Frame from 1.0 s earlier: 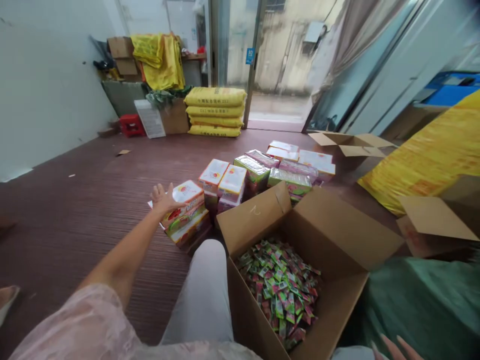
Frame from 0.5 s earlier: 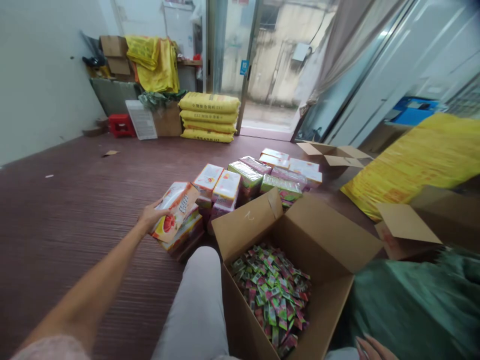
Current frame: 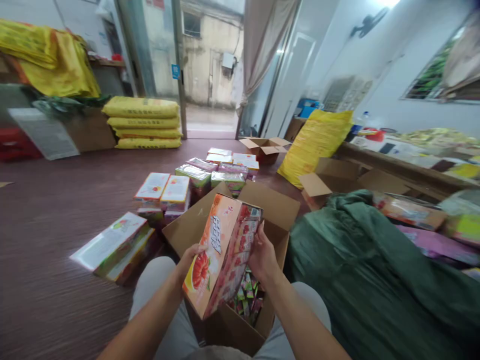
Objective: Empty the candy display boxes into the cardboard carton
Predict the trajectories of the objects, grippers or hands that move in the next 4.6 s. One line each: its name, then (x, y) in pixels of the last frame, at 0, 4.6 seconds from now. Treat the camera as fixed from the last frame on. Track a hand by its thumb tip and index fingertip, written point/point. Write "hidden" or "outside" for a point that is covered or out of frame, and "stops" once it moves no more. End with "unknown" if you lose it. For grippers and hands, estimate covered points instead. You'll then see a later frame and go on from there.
orange candy display box: (221, 255) (233, 247)
left hand: (205, 250)/(223, 249) (229, 232)/(233, 248)
right hand: (256, 223)/(241, 225) (262, 242)/(253, 250)

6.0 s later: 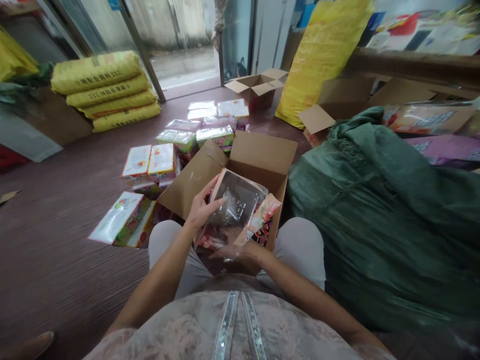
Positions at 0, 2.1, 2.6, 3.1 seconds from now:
green candy display box: (122, 220) (122, 220) (130, 216) (138, 200)
left hand: (224, 198)/(218, 177) (154, 202)/(139, 196) (137, 221)/(118, 209) (128, 207)/(143, 199)

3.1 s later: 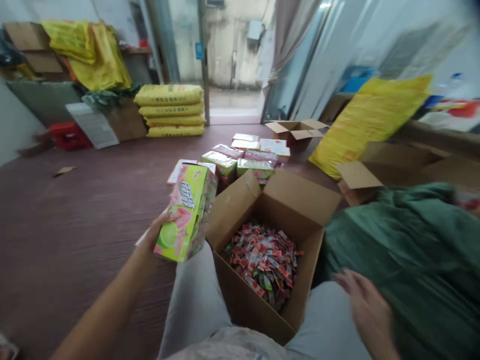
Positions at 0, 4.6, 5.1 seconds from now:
left hand: (180, 216)/(189, 211) (173, 228)/(153, 218) (169, 230)/(159, 221)

